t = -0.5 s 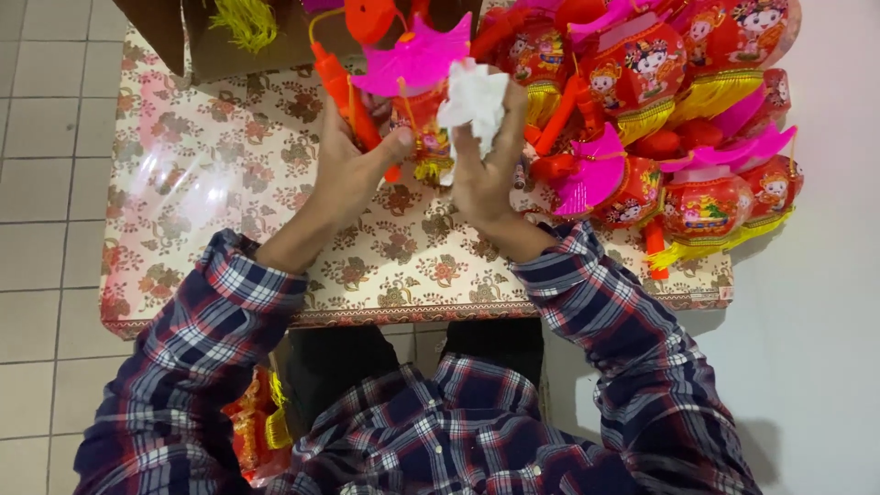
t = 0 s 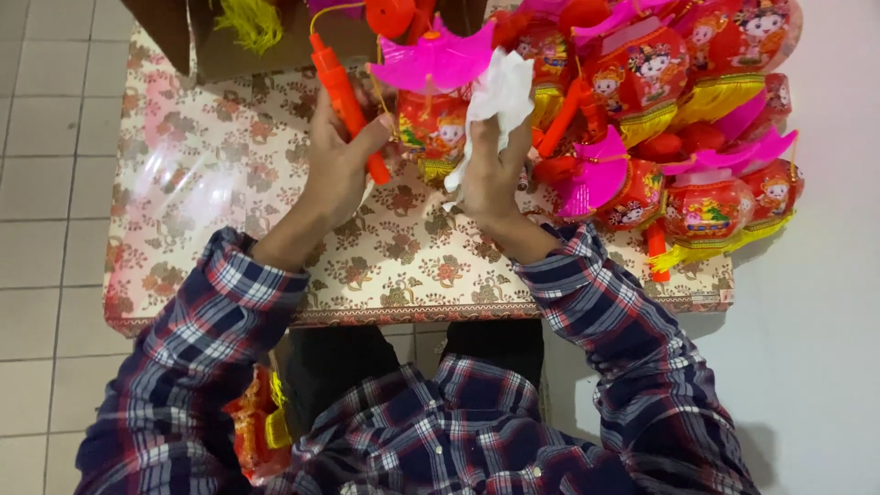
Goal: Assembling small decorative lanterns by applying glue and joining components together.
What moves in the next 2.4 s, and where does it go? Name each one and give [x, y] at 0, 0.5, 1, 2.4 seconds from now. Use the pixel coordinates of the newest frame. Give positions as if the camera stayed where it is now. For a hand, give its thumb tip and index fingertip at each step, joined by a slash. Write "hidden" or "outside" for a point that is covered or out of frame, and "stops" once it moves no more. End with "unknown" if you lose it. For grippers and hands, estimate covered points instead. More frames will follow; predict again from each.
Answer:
red lantern with pink roof and orange handle: [430, 102] [429, 125] [429, 119] [426, 109]
crumpled white tissue: [498, 99] [501, 120] [495, 114] [473, 119]
left hand: [392, 118]/[370, 104] [410, 155]/[393, 109] [417, 156]/[384, 97] [399, 132]/[378, 108]
right hand: [485, 114]/[510, 73] [482, 129]/[496, 96] [470, 142]/[502, 101] [473, 121]/[470, 91]

